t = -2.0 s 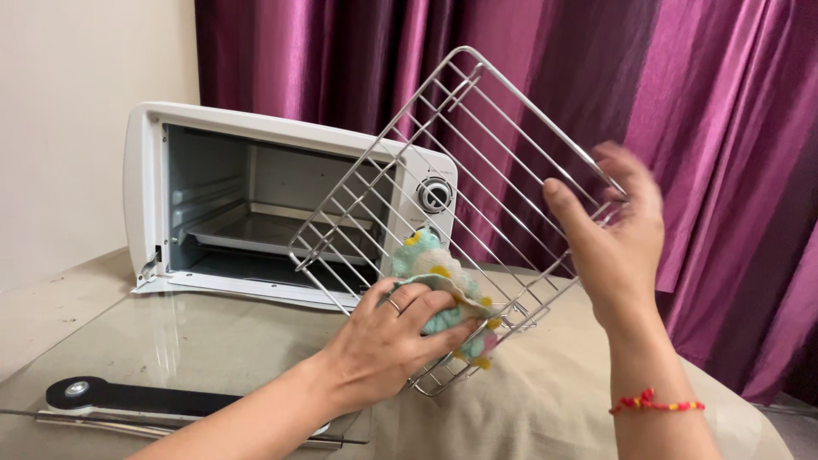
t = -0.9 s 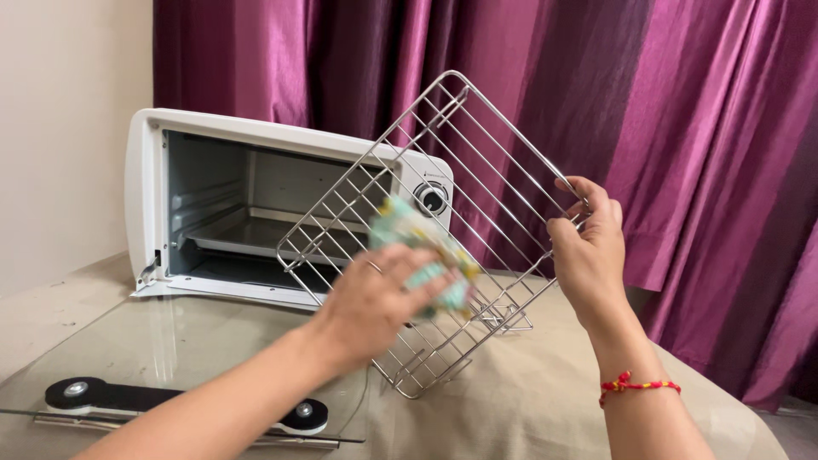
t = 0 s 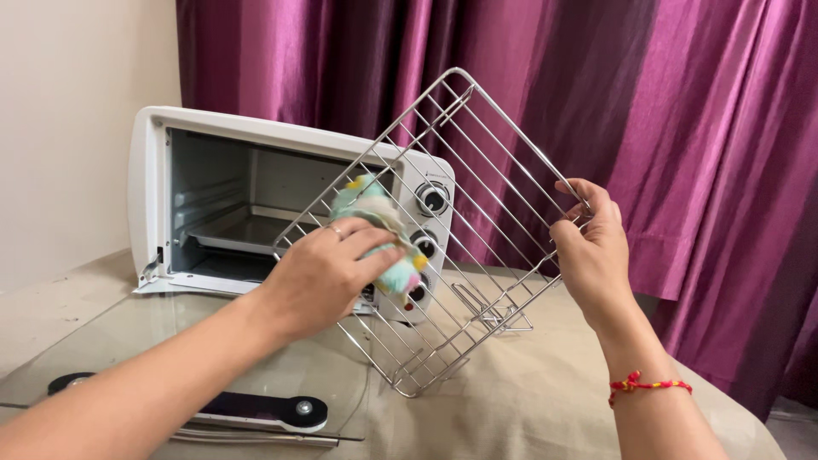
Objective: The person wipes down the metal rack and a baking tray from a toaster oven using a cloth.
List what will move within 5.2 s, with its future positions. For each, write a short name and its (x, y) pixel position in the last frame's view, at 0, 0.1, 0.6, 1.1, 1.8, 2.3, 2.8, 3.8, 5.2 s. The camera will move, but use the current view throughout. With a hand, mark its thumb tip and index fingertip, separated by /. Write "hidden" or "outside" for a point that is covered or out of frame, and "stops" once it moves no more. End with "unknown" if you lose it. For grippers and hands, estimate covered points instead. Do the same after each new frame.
mint floral cloth: (380, 235) (373, 238) (436, 305) (445, 309) (450, 244) (475, 271) (386, 212) (436, 203) (403, 302)
left hand: (359, 275)/(399, 248) (359, 279)/(395, 246) (391, 337)/(432, 347) (413, 348)/(470, 363) (426, 280)/(474, 246) (460, 296)/(496, 278) (383, 221)/(402, 176) (417, 218)/(405, 192) (425, 229)/(444, 227)
right hand: (561, 229)/(559, 185) (561, 226)/(558, 182) (555, 234)/(558, 185) (555, 230)/(553, 179) (555, 229)/(555, 182) (553, 227)/(555, 179) (557, 229)/(556, 184) (573, 188)/(559, 184) (572, 186)/(561, 184)

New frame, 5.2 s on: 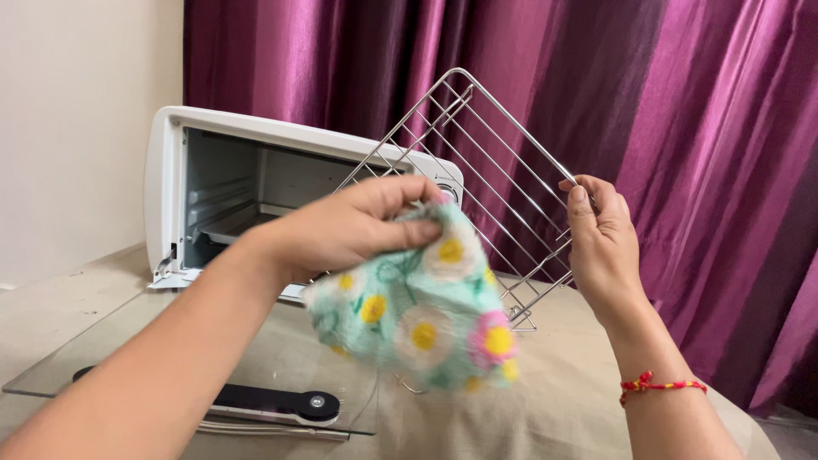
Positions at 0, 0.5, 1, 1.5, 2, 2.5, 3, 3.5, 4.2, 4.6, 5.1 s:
mint floral cloth: (415, 300) (428, 278) (424, 247) (394, 214) (459, 233) (413, 159) (452, 158) (518, 292) (507, 305) (388, 289) (550, 169)
left hand: (439, 230)/(456, 229) (439, 218)/(451, 204) (461, 303)/(462, 233) (421, 269)/(437, 215) (483, 269)/(477, 205) (454, 185)/(411, 132) (488, 198)/(470, 135) (497, 331)/(553, 313) (483, 294)/(532, 276) (382, 330)/(424, 323) (573, 206)/(599, 136)
right hand: (577, 192)/(565, 191) (574, 189)/(566, 182) (573, 190)/(557, 187) (575, 192)/(558, 193) (576, 193)/(557, 194) (583, 195)/(563, 196) (586, 195)/(562, 200) (587, 196)/(562, 202) (586, 193)/(563, 200) (591, 201)/(568, 204) (576, 189)/(563, 171)

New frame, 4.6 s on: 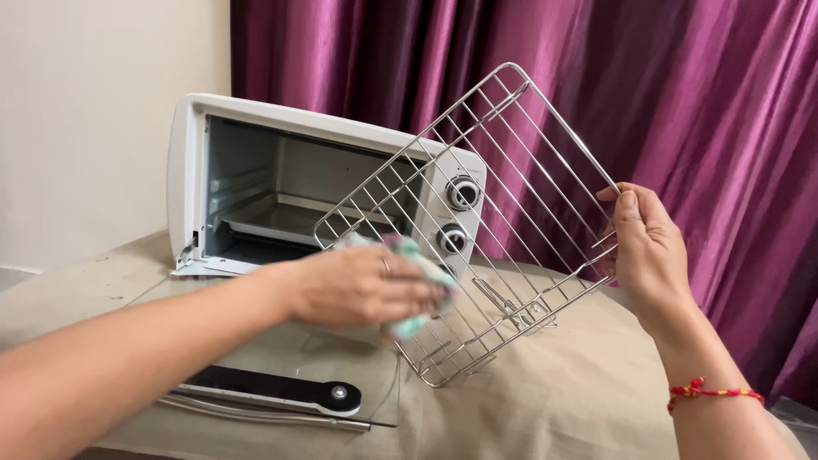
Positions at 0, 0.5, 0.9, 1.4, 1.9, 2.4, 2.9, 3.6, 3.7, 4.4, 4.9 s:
metal wire rack: (476, 224) (458, 212) (458, 216) (469, 234) (470, 226) (485, 231) (588, 255) (691, 341) (676, 347) (595, 323) (598, 330)
mint floral cloth: (409, 281) (583, 159) (539, 132) (529, 229) (461, 121) (393, 194) (331, 229) (418, 244) (419, 245) (417, 254) (329, 241)
left hand: (402, 322)/(445, 317) (607, 197)/(638, 123) (550, 140)/(557, 115) (533, 255)/(563, 231) (476, 86)/(454, 72) (411, 163)/(393, 163) (338, 195)/(333, 196) (422, 203)/(419, 207) (423, 205)/(419, 211) (422, 213)/(419, 215) (339, 207)/(325, 214)
right hand: (624, 193)/(598, 196) (609, 180)/(595, 161) (602, 180)/(586, 170) (609, 206)/(594, 193) (619, 210)/(603, 193) (641, 227)/(623, 214) (750, 283)/(723, 290) (757, 380)/(750, 399) (736, 375)/(730, 394) (608, 331)/(606, 354) (507, 270)/(520, 306)

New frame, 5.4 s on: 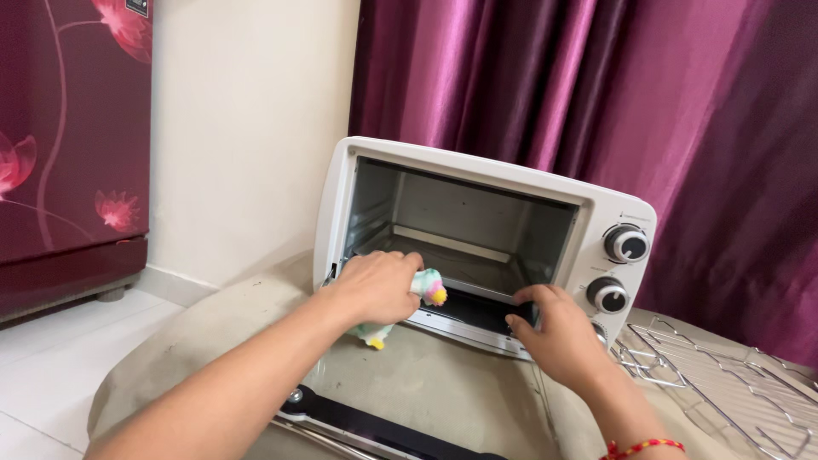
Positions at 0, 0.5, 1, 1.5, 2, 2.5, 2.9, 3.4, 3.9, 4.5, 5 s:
mint floral cloth: (409, 296) (443, 299) (465, 298) (468, 382) outside outside outside (746, 228) (661, 307) (657, 315) (685, 255)
silver baking tray: (441, 266) (440, 267) (417, 281) (414, 323) (467, 395) (634, 432) (740, 421) outside (739, 301) (726, 311) (742, 319)
left hand: (407, 296)/(414, 267) (431, 311)/(441, 278) (469, 317)/(474, 258) (423, 366)/(453, 350) (492, 456)/(510, 447) outside outside (781, 304)/(757, 181) (678, 252)/(646, 254) (678, 321)/(659, 280) (709, 196)/(675, 204)
right hand: (510, 317)/(522, 307) (504, 332)/(510, 290) (505, 338)/(502, 321) (524, 395)/(522, 375) outside (787, 436)/(748, 412) (801, 430)/(760, 417) outside/(803, 419) (742, 409)/(719, 398) (731, 420)/(697, 418) (723, 427)/(691, 423)

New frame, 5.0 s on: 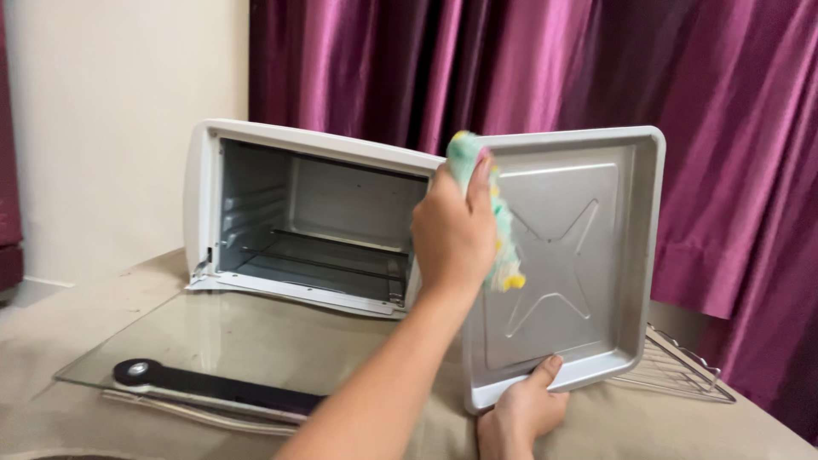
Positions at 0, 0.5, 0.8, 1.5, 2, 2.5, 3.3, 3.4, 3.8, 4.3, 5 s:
mint floral cloth: (486, 211) (477, 249) (489, 257) (482, 280) (466, 299) (499, 224) (518, 267) (526, 242) (480, 354) (470, 178) (449, 182)
silver baking tray: (556, 266) (542, 264) (562, 268) (554, 270) (588, 230) (592, 289) (626, 305) (612, 301) (604, 300) (579, 230) (517, 274)
left hand: (489, 160)/(482, 171) (479, 193)/(462, 195) (491, 210)/(480, 215) (484, 230)/(473, 233) (481, 283)/(467, 280) (537, 241)/(509, 220) (534, 232)/(505, 228) (540, 218)/(519, 213) (494, 335)/(476, 336) (508, 176)/(477, 163) (493, 185)/(450, 156)
right hand: (558, 358)/(541, 360) (560, 355)/(543, 351) (564, 364)/(547, 360) (563, 369)/(545, 359) (548, 342)/(535, 342) (592, 367)/(557, 347) (593, 377)/(549, 368) (592, 376)/(552, 360) (588, 376)/(542, 371) (559, 348)/(549, 344) (585, 373)/(558, 357)

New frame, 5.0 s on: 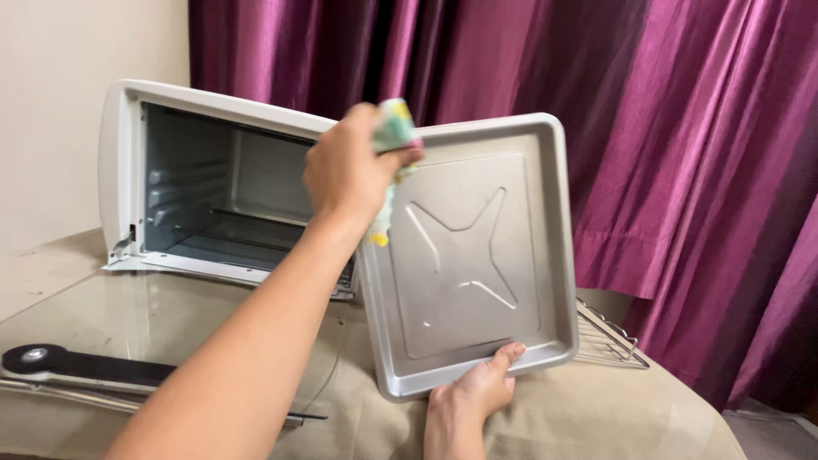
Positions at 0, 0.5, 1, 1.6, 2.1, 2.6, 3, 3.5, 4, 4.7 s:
mint floral cloth: (391, 160) (415, 275) (413, 287) (426, 160) (425, 210) (422, 235) (411, 324) (394, 163) (479, 121) (389, 215)
silver baking tray: (463, 256) (499, 247) (508, 253) (522, 238) (535, 284) (545, 284) (522, 280) (511, 210) (508, 254) (484, 253)
left hand: (435, 163)/(392, 132) (431, 232)/(409, 239) (425, 263)/(408, 271) (463, 175)/(443, 162) (451, 195)/(417, 186) (438, 203)/(410, 196) (428, 301)/(404, 306) (434, 165)/(398, 162) (500, 165)/(473, 129) (403, 181)/(382, 198)
right hand: (524, 350)/(500, 335) (524, 352)/(503, 339) (526, 359)/(503, 349) (507, 333)/(488, 318) (531, 362)/(508, 354) (527, 355)/(502, 352) (520, 359)/(496, 357) (515, 334)/(500, 335) (527, 352)/(500, 341) (523, 354)/(498, 346)

